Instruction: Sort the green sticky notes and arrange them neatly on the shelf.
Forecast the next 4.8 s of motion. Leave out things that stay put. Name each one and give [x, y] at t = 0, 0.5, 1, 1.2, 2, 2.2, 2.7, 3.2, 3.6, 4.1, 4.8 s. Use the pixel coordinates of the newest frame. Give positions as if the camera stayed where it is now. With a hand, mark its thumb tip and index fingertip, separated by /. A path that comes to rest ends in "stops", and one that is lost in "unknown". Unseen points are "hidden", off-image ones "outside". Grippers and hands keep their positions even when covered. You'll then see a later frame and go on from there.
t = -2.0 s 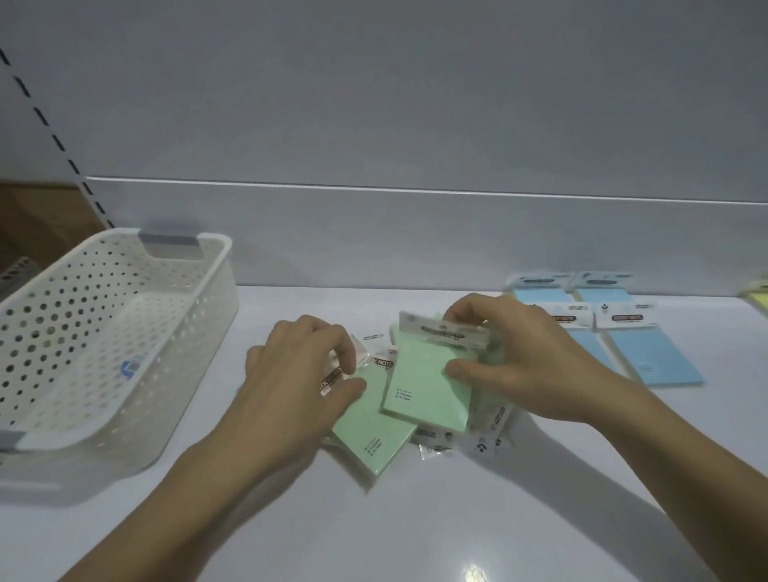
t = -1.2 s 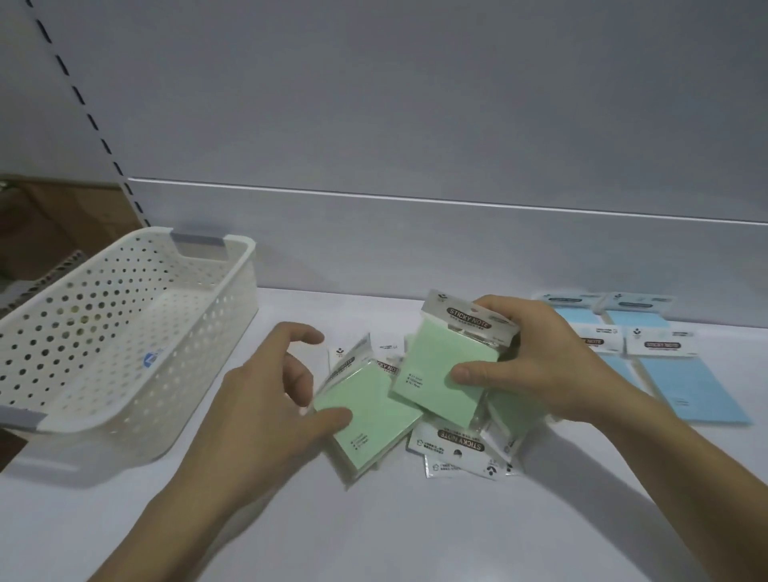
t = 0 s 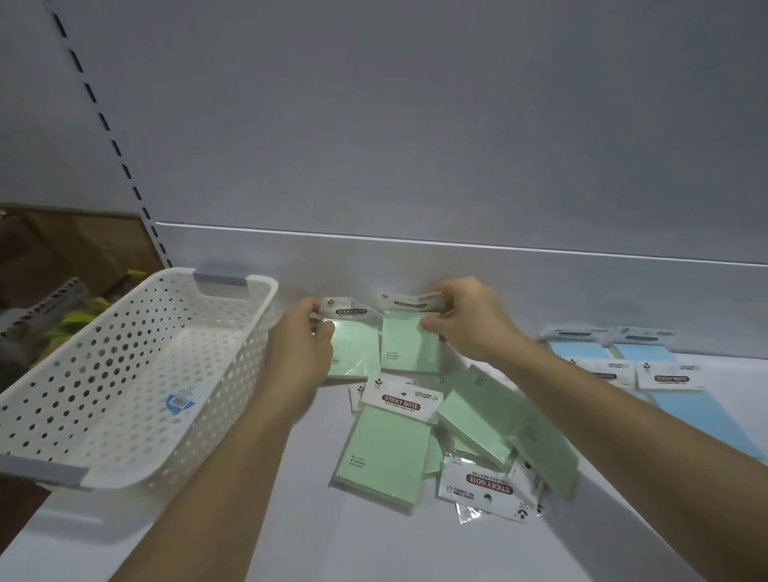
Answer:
green sticky note pack: [482, 412] [482, 412] [482, 412] [482, 412] [528, 387] [525, 371] [534, 331] [505, 332] [507, 344] [501, 351] [497, 350]
left hand: [324, 323]/[333, 314] [355, 357]/[357, 341] [339, 360]/[360, 343] [348, 357]/[366, 341] [450, 434]/[466, 408] [456, 426]/[466, 422] [456, 387]/[462, 352] [460, 414]/[462, 382] [451, 397]/[435, 365] [441, 399]/[428, 362] [439, 399]/[426, 359]
right hand: [424, 320]/[429, 319] [420, 318]/[435, 298] [444, 362]/[430, 363] [447, 347]/[432, 352] [526, 356]/[513, 337] [529, 353]/[529, 336] [536, 358]/[524, 334] [523, 350]/[524, 335] [521, 341]/[524, 332] [505, 354]/[506, 344] [505, 368]/[492, 355]

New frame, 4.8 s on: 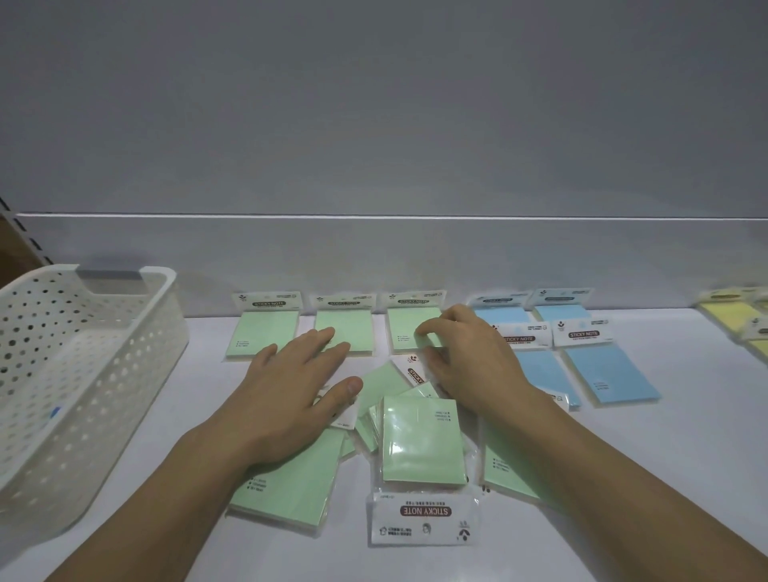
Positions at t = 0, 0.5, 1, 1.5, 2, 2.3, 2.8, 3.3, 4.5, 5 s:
green sticky note pack: [292, 474] [292, 474] [298, 461] [252, 373] [282, 405] [284, 421] [261, 366] [271, 369] [253, 380] [252, 382]
green sticky note pack: [424, 455] [424, 455] [429, 444] [400, 356] [379, 341] [393, 364] [356, 356] [354, 370] [339, 371] [336, 371]
left hand: [350, 378]/[348, 339] [344, 375]/[345, 336] [305, 496]/[289, 392] [217, 376]/[217, 377] [255, 395]/[259, 400] [251, 407]/[250, 415] [230, 363]/[229, 357] [281, 416]/[293, 362] [257, 413]/[274, 374] [255, 413]/[271, 376]
right hand: [429, 341]/[418, 329] [429, 337]/[418, 314] [421, 459]/[386, 375] [410, 356]/[399, 319] [375, 354]/[383, 343] [388, 383]/[398, 370] [348, 376]/[375, 338] [344, 411]/[339, 373] [340, 406]/[329, 382] [338, 406]/[329, 379]

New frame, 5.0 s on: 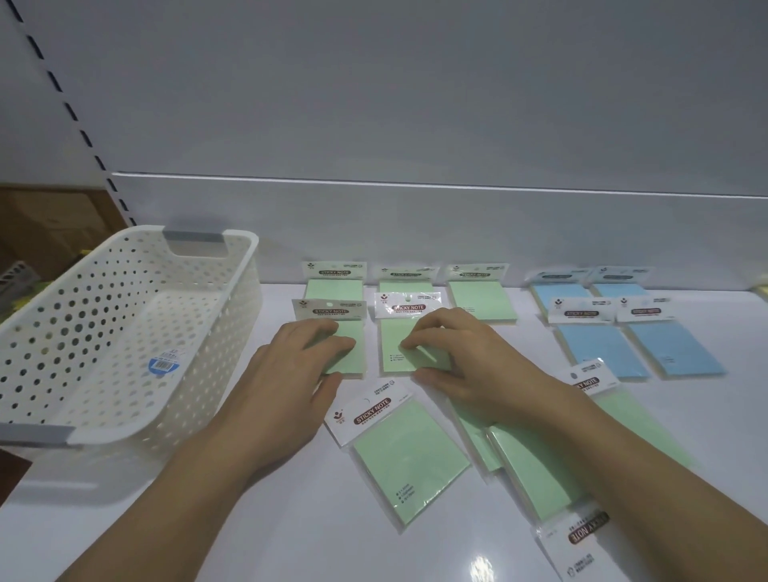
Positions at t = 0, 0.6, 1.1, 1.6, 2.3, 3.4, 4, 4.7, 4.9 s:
green sticky note pack: [341, 341] [330, 330] stops
green sticky note pack: [403, 451] [443, 464] [456, 442] [427, 365] [416, 380] [350, 440] [330, 417] [325, 416] [324, 414]
green sticky note pack: [542, 480] [553, 469] [543, 369] [505, 334] stops
green sticky note pack: [478, 437] [478, 437] [478, 437] [478, 437] [478, 437] [505, 445] [462, 389] [434, 367] [421, 395]
left hand: [336, 372]/[348, 339] [454, 523]/[433, 413] [454, 496]/[451, 391] [424, 404]/[422, 333] [399, 417]/[425, 359] [343, 478]/[357, 407] [319, 455]/[347, 406] [316, 455]/[340, 406] [312, 460]/[339, 408]
right hand: [414, 369]/[402, 344] [534, 466]/[494, 395] [561, 354]/[553, 327] [502, 361]/[520, 331] [506, 365]/[490, 348] [498, 451]/[461, 396] [466, 360]/[436, 331] [451, 410]/[451, 394] [419, 448]/[430, 423]

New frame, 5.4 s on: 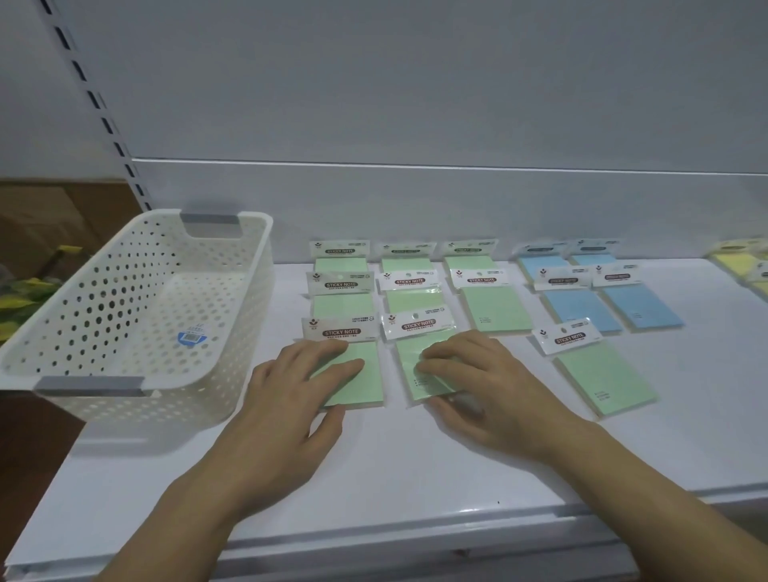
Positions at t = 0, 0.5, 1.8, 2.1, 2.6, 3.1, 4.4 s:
green sticky note pack: [600, 371] [600, 371] [604, 361] [527, 345] [526, 360] [525, 354] [523, 353]
left hand: [335, 408]/[358, 365] [335, 407]/[358, 364] [444, 391]/[450, 351] [435, 401]/[444, 365] [431, 402]/[439, 366] [430, 403]/[438, 369] [431, 397]/[444, 367]
right hand: [431, 394]/[424, 369] [429, 392]/[421, 373] [584, 382]/[600, 364] [506, 366]/[534, 348] [518, 399]/[518, 364] [504, 393]/[518, 359] [528, 389]/[516, 359]

